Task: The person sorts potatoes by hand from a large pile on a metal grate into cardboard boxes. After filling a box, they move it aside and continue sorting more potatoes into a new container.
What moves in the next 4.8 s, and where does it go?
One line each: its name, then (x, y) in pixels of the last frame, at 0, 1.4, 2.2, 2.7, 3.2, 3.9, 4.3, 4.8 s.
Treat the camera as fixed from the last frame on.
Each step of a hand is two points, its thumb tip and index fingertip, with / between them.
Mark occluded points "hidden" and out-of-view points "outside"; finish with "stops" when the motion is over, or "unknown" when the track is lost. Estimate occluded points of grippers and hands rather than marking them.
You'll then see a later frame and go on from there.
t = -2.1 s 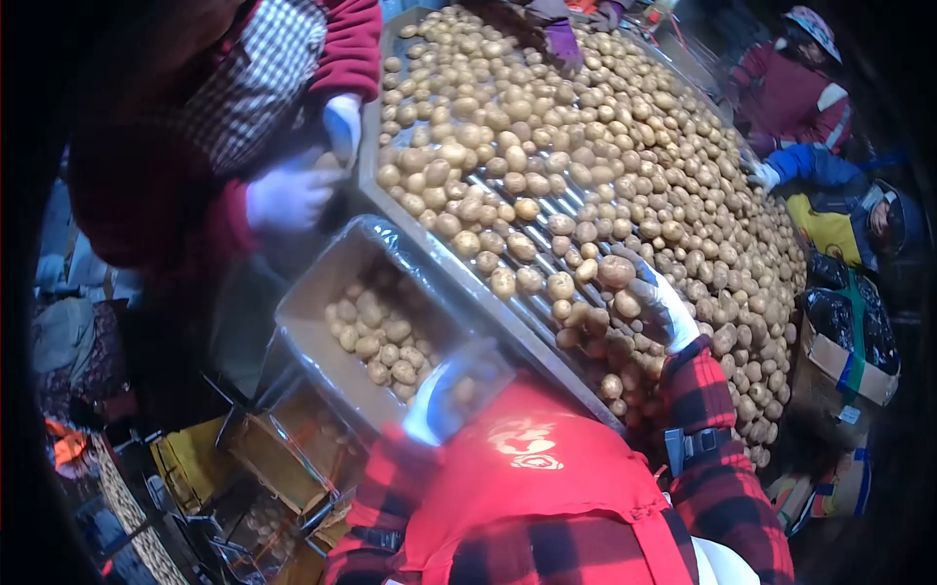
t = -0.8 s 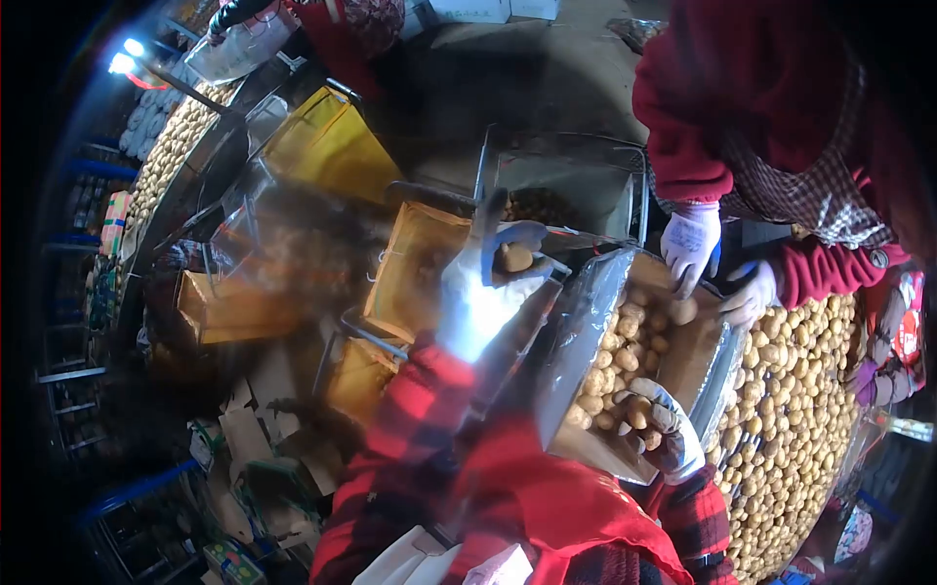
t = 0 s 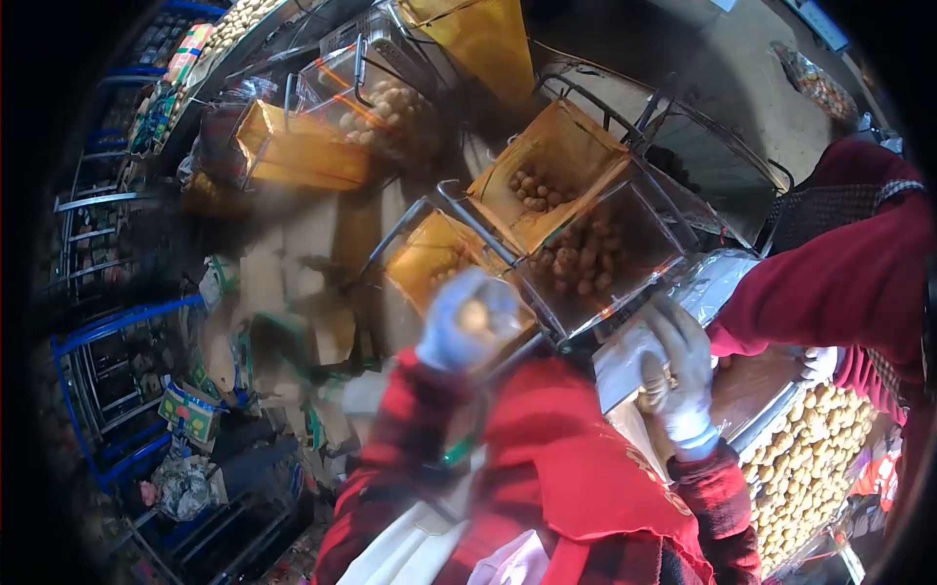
left hand: (480, 284)/(486, 311) (705, 491)/(728, 500) (797, 445)/(805, 449) (749, 546)/(759, 542) (734, 537)/(741, 530) (744, 484)/(754, 486) (748, 487)/(757, 493) (746, 523)/(745, 520)
right hand: (643, 355)/(656, 312) (697, 493)/(719, 509) (787, 506)/(801, 507) (747, 559)/(744, 569) (739, 549)/(740, 558) (789, 524)/(794, 519) (774, 527)/(777, 527) (787, 513)/(801, 509)

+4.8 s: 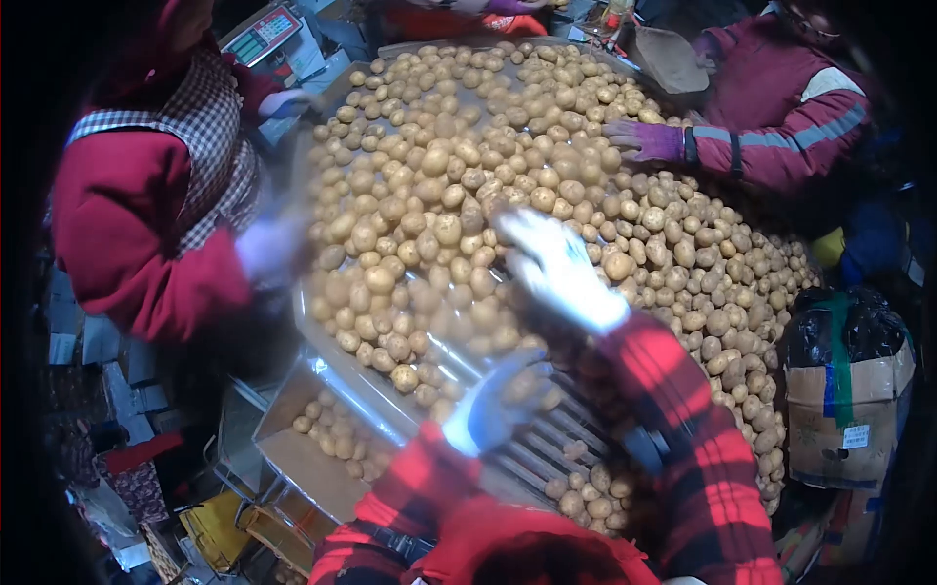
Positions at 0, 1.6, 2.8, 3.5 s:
left hand: (520, 379)/(536, 354) (260, 565)/(255, 553) (482, 467)/(491, 449) (454, 441)/(473, 415)
right hand: (516, 258)/(504, 225) (448, 505)/(423, 498) (566, 341)/(557, 310) (498, 443)/(486, 433)

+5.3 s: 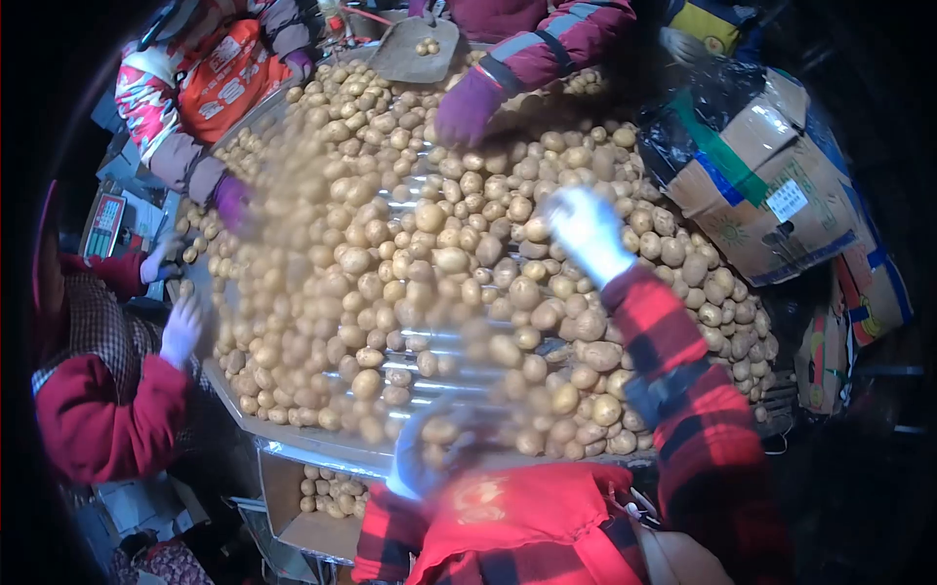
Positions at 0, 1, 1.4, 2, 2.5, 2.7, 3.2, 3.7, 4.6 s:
handful of potatoes: (439, 436) (419, 443) (422, 458) (419, 539) (425, 529) (423, 531) (427, 518) (422, 552) hidden
left hand: (436, 428)/(445, 402) (412, 435)/(407, 407) (393, 439)/(419, 419) (390, 535)/(410, 516) (400, 515)/(421, 501) (393, 516)/(421, 501) (402, 501)/(429, 487) (399, 548)/(421, 528) outside
right hand: (548, 207)/(554, 202) (582, 182)/(567, 162) (589, 263)/(583, 248) (382, 460)/(358, 433) (373, 504)/(354, 492) (542, 326)/(547, 284) (570, 290)/(564, 266) (381, 507)/(349, 496) (447, 514)/(421, 511)

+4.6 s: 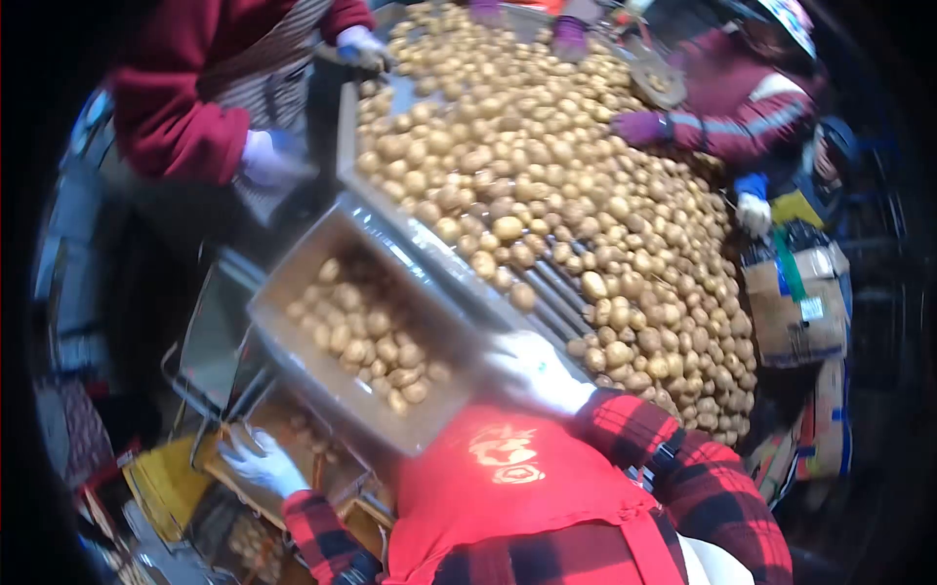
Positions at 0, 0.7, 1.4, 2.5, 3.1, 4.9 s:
round potato: hidden hidden hidden (491, 242) (472, 231) (455, 368)
left hand: (256, 431)/(232, 427) (485, 247)/(480, 219) (477, 236)/(473, 212) (506, 249)/(486, 212) (489, 223)/(462, 207) (447, 357)/(458, 339)
right hand: (511, 380)/(495, 359) (493, 269)/(495, 220) (575, 150)/(574, 125) (580, 206)/(586, 190) (539, 277)/(539, 245) (611, 327)/(615, 308)

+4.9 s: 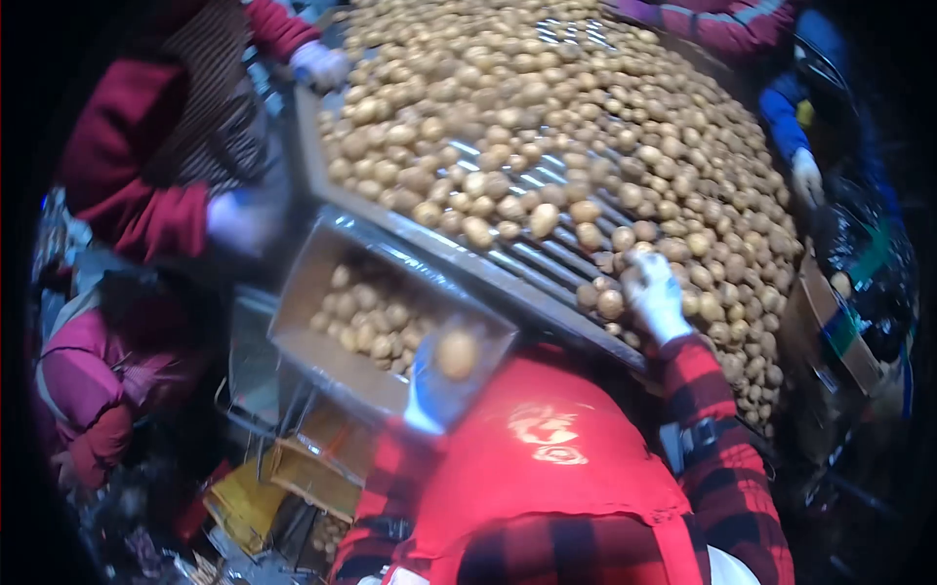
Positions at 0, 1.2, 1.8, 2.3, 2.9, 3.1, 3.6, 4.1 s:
taped cardboard box: (834, 339) (834, 339) (850, 341) (844, 293) (867, 279) (867, 279) (864, 287) (871, 286)
black plastic bag: (861, 271) (861, 271) (858, 256) (821, 209) (823, 221) (812, 233) (829, 211) (816, 205)
left hand: (443, 344)/(456, 321) (734, 257)/(751, 228) (847, 244)/(850, 223) (803, 213)/(802, 174) (846, 184)/(856, 184) (866, 211)/(879, 194) (830, 184)/(835, 191) (774, 146)/(781, 137)
right hand: (630, 277)/(630, 254) (798, 377)/(809, 363) (896, 334)/(908, 325) (867, 222)/(868, 209) (858, 241)/(862, 228) (854, 239)/(860, 224) (858, 234)/(863, 227) (861, 262)/(866, 252)

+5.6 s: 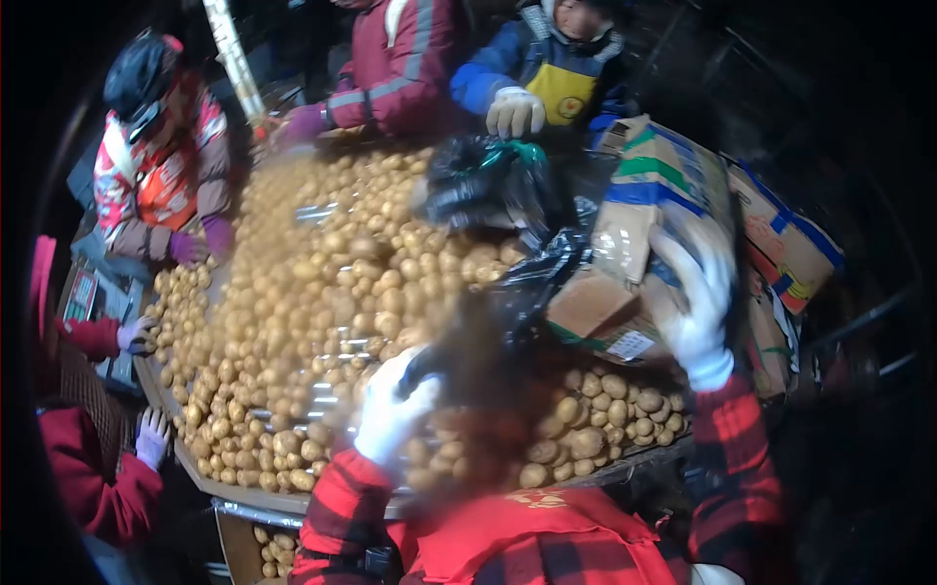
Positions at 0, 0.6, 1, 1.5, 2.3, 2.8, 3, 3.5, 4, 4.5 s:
taped cardboard box: (644, 249) (647, 247) (609, 200) (462, 310) (689, 127) (756, 228) (778, 286) (811, 400) (811, 400) (768, 363)
black plastic bag: (512, 256) (579, 164) (520, 280) (520, 280) (520, 280) (520, 280) (520, 280) (509, 261) (540, 221) (540, 221)
left hand: (437, 381)/(430, 346) (568, 313)/(571, 319) (513, 273)/(533, 272) (403, 294)/(410, 264) (700, 260)/(686, 224) (518, 447)/(519, 424) (461, 470)/(457, 450) (465, 476)/(469, 457) stops
right hand: (652, 275)/(661, 236) (632, 382)/(655, 375) (664, 291)/(704, 239) (340, 133)/(301, 56) (696, 269)/(703, 247) (781, 277)/(809, 263) (733, 292)/(756, 270) (573, 213)/(542, 202) (726, 308)/(744, 229) (787, 440)/(825, 430)

